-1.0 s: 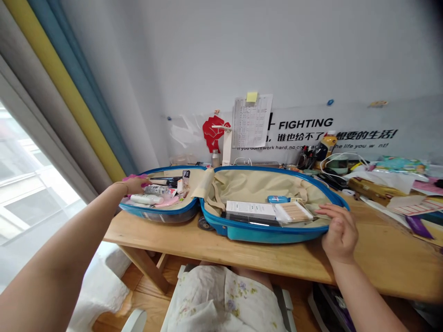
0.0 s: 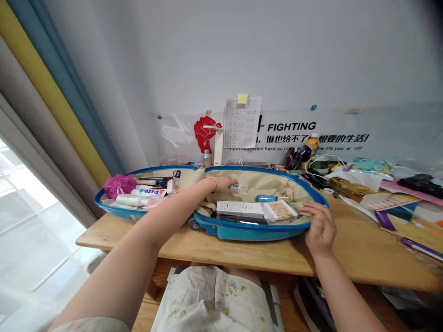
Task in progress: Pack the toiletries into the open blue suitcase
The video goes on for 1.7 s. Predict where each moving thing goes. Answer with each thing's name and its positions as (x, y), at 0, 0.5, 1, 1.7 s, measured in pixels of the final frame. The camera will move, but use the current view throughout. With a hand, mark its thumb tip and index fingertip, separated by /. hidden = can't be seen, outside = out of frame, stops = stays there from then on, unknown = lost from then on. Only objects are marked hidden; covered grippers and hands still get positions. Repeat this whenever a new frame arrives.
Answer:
clear plastic bottle: (235, 188) (229, 196) stops
left hand: (233, 194)/(237, 186) (227, 201)/(230, 195) (231, 187)/(235, 184) (131, 206)/(142, 197)

